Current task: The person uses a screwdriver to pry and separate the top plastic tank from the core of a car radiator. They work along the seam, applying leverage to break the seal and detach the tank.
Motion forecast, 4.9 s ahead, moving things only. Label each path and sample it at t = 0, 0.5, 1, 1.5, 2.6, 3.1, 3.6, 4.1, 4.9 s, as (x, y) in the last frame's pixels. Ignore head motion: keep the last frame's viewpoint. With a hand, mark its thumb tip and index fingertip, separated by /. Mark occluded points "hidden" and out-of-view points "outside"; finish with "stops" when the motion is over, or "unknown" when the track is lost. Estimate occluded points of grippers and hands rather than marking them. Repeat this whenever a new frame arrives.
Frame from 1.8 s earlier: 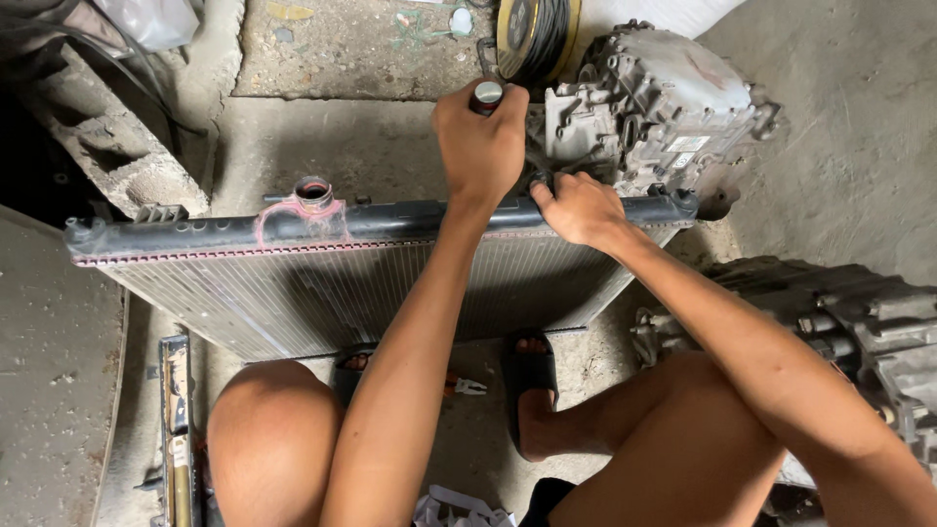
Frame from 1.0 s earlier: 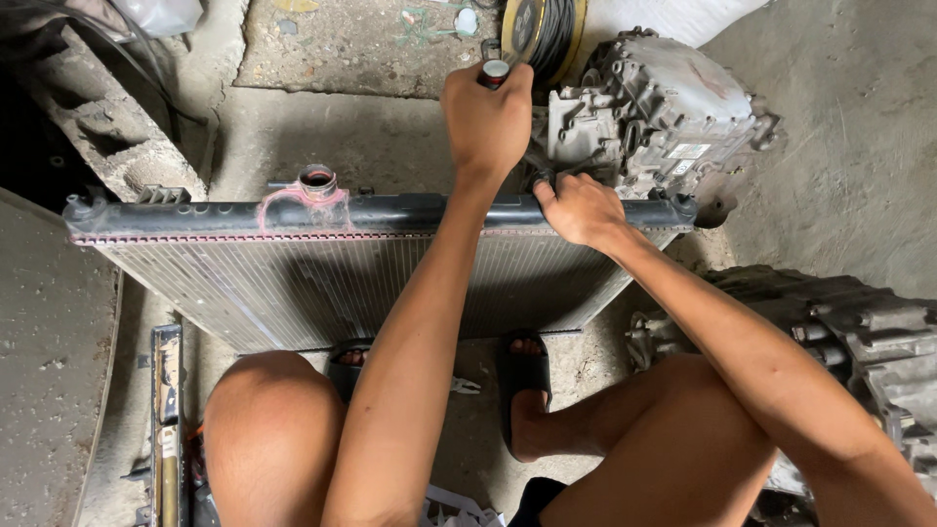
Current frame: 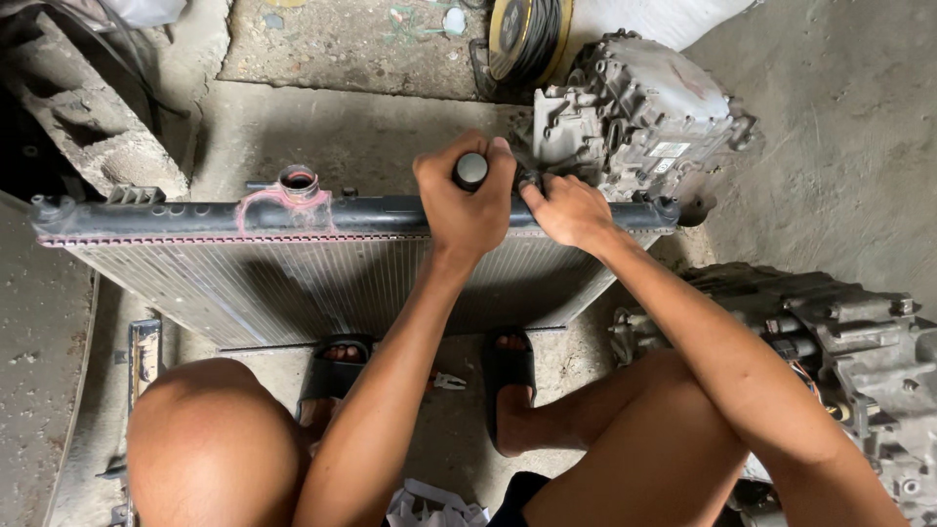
flathead screwdriver with red and black handle and metal cap: (470, 173) (565, 221) (551, 139) (520, 94) (464, 181) (520, 152) (515, 104) (512, 85) (505, 67)
left hand: (499, 135)/(483, 175) (593, 198)/(575, 211) (576, 128)/(560, 145) (540, 99)/(535, 119) (493, 143)/(477, 183) (546, 134)/(530, 161) (537, 99)/(521, 128) (537, 82)/(526, 109) (528, 65)/(520, 94)
right hand: (519, 180)/(544, 198) (520, 197)/(527, 192) (521, 204)/(527, 204) (518, 190)/(539, 209) (519, 183)/(545, 195) (532, 205)/(539, 208) (522, 185)/(549, 206) (526, 180)/(547, 201) (528, 178)/(547, 196)

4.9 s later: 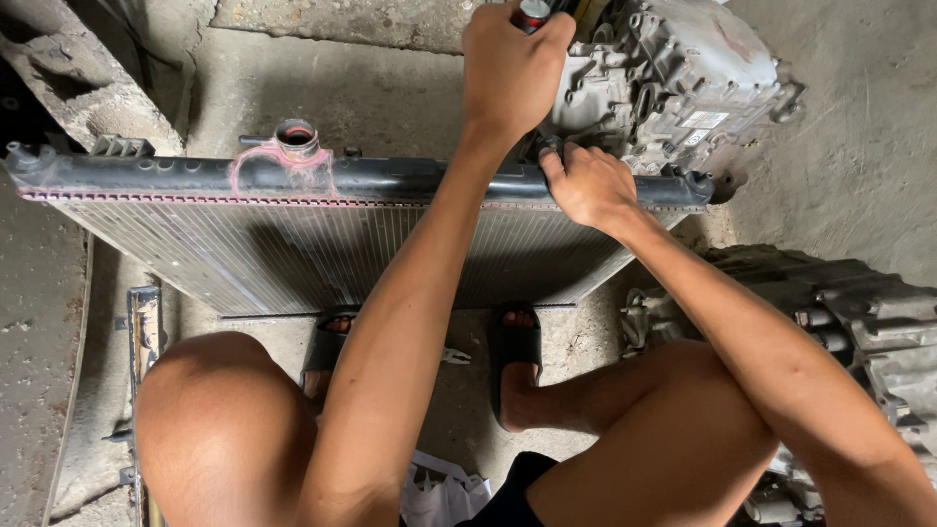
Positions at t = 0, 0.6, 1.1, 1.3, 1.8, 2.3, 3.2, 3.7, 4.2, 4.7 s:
flathead screwdriver with red and black handle and metal cap: (529, 21) (523, 12) (502, 73) (496, 93) (481, 135) (463, 62) (503, 72) (514, 60) (479, 192) (483, 187)
left hand: (556, 19)/(544, 53) outside/(542, 33) outside/(545, 27) outside/(547, 26) (496, 18)/(497, 51) (500, 25)/(490, 67) (533, 51)/(522, 96) (547, 46)/(538, 82) (543, 7)/(525, 50) (544, 0)/(532, 36)

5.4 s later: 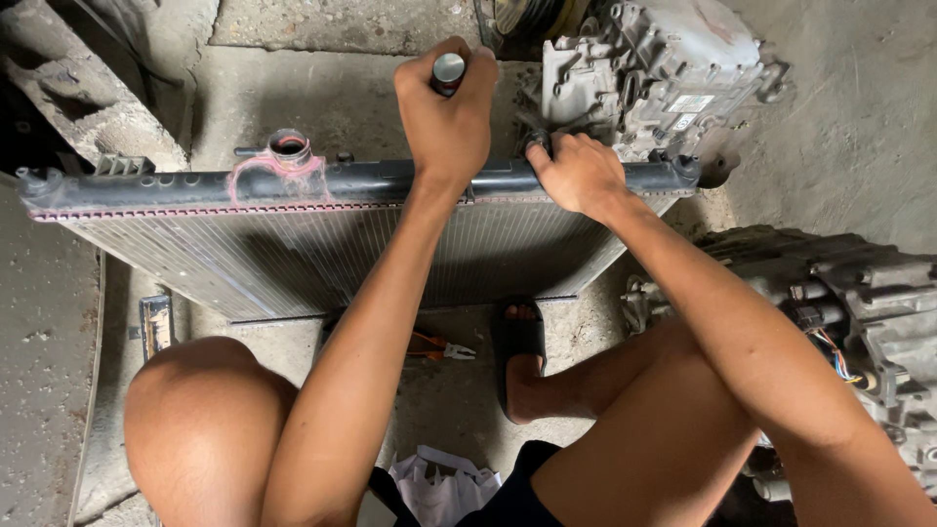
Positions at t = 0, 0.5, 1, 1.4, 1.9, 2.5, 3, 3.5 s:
flathead screwdriver with red and black handle and metal cap: (448, 78) (423, 52) (460, 93) (464, 119) (470, 111) (424, 51) (439, 48) (471, 27)
left hand: (481, 50)/(466, 98) (460, 36)/(446, 80) (496, 69)/(478, 115) (501, 88)/(481, 136) (504, 81)/(485, 130) (460, 31)/(445, 75) (469, 31)/(459, 75) outside/(497, 37)

